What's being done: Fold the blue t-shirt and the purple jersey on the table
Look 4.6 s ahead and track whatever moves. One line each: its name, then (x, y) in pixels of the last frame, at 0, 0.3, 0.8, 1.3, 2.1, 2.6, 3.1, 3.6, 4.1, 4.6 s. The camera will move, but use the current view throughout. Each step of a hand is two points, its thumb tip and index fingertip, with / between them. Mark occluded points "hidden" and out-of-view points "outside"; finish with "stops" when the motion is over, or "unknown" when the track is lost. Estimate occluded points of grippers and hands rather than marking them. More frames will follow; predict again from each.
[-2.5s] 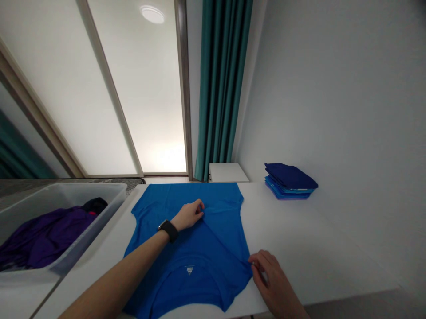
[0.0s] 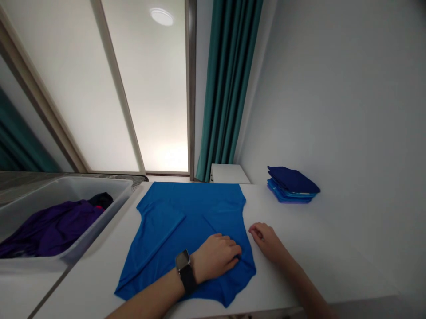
left hand: (237, 262)/(237, 261) (243, 266)/(243, 260) (243, 268)/(246, 258) (246, 264)/(243, 265) (243, 284)/(247, 273) (212, 220)/(216, 216) (206, 216)/(209, 218) (206, 217)/(210, 218) (206, 217)/(210, 218) (211, 204)/(212, 207)
right hand: (253, 231)/(250, 235) (251, 233)/(245, 238) (251, 234)/(248, 235) (247, 236)/(248, 238) (248, 255)/(238, 237) (247, 230)/(240, 220) (229, 198)/(230, 198) (231, 195)/(230, 197) (241, 200)/(239, 202) (239, 202)/(240, 205)

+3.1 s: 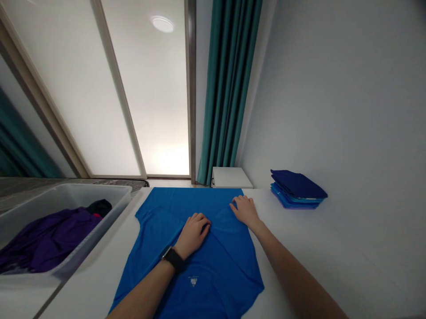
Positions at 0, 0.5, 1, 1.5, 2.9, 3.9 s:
left hand: (208, 224)/(211, 226) (207, 225)/(212, 226) (208, 225)/(212, 226) (213, 212)/(214, 214) (230, 200)/(230, 203) (231, 202)/(231, 200)
right hand: (232, 204)/(232, 204) (234, 201)/(232, 203) (244, 206)/(243, 208) (243, 209)/(243, 211) (243, 209)/(244, 211) (247, 207)/(246, 208)

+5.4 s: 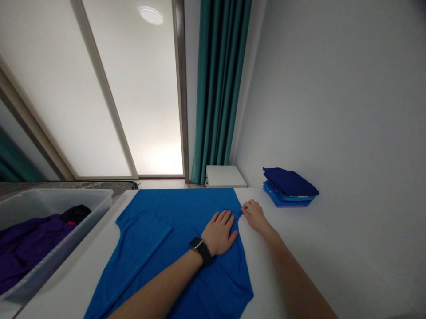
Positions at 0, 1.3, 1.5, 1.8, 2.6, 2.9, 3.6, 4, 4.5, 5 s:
left hand: (238, 232)/(236, 217) (169, 227)/(173, 214) (169, 227)/(174, 214) (169, 228)/(173, 214) (210, 241)/(211, 219) (224, 248)/(219, 224) stops
right hand: (243, 208)/(243, 211) (198, 238)/(199, 218) (197, 240)/(199, 219) (200, 245)/(199, 223) (219, 231)/(219, 216) (219, 233)/(219, 219) (218, 221)/(221, 207) (221, 229)/(226, 214) (222, 240)/(226, 222) (224, 254)/(228, 232)

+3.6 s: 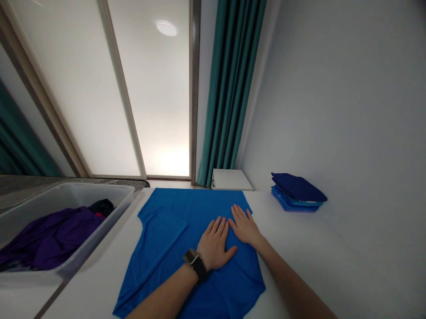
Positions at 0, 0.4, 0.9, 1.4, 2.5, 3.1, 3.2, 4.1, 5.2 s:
left hand: (237, 247)/(230, 223) (237, 248)/(230, 224) (237, 248)/(231, 223) (237, 247)/(231, 223) (253, 262)/(259, 241) (258, 279)/(262, 254) (256, 277)/(263, 261) (255, 286)/(261, 279) (257, 284)/(261, 277)
right hand: (230, 220)/(231, 208) (233, 228)/(237, 215) (235, 238)/(238, 222) (237, 250)/(240, 231) (273, 276)/(255, 266) (278, 292)/(257, 283) (277, 290)/(257, 283) (278, 296)/(263, 298) (279, 299)/(268, 301)

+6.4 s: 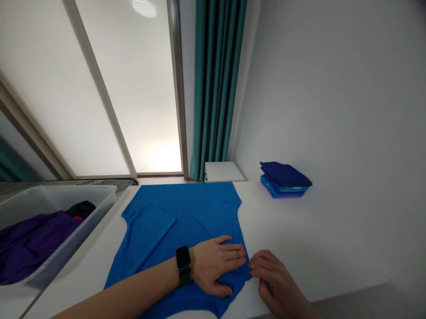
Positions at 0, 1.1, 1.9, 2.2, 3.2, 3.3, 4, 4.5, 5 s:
left hand: (233, 298)/(249, 264) (232, 305)/(249, 270) outside/(252, 293) outside/(249, 299) (249, 274)/(251, 246) (246, 264)/(247, 239) (238, 220)/(236, 207) (236, 220)/(233, 206) (232, 217)/(232, 206)

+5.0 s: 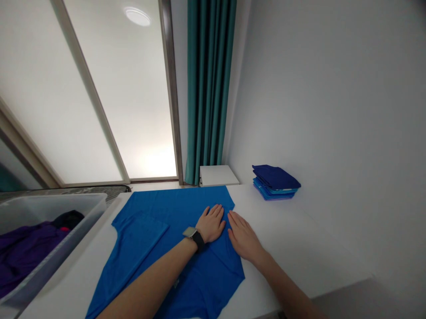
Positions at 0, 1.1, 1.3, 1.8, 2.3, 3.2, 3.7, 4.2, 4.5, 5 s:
blue t-shirt: (173, 247) (177, 248) (177, 248) (180, 247) (182, 245) (183, 245) (183, 250) (183, 254) stops
left hand: (225, 221)/(226, 210) (205, 231)/(207, 214) (187, 238)/(189, 219) (154, 234)/(158, 218) (151, 220)/(150, 207) (167, 216)/(166, 206) (166, 220)/(167, 209) (166, 225)/(166, 213) (166, 225)/(166, 214) (167, 221)/(167, 209)
right hand: (231, 229)/(227, 215) (218, 224)/(217, 209) (197, 237)/(198, 219) (199, 229)/(203, 214) (204, 211)/(211, 200) (187, 215)/(194, 203) (188, 218)/(195, 206) (189, 224)/(196, 210) (189, 224)/(195, 211) (191, 216)/(197, 204)

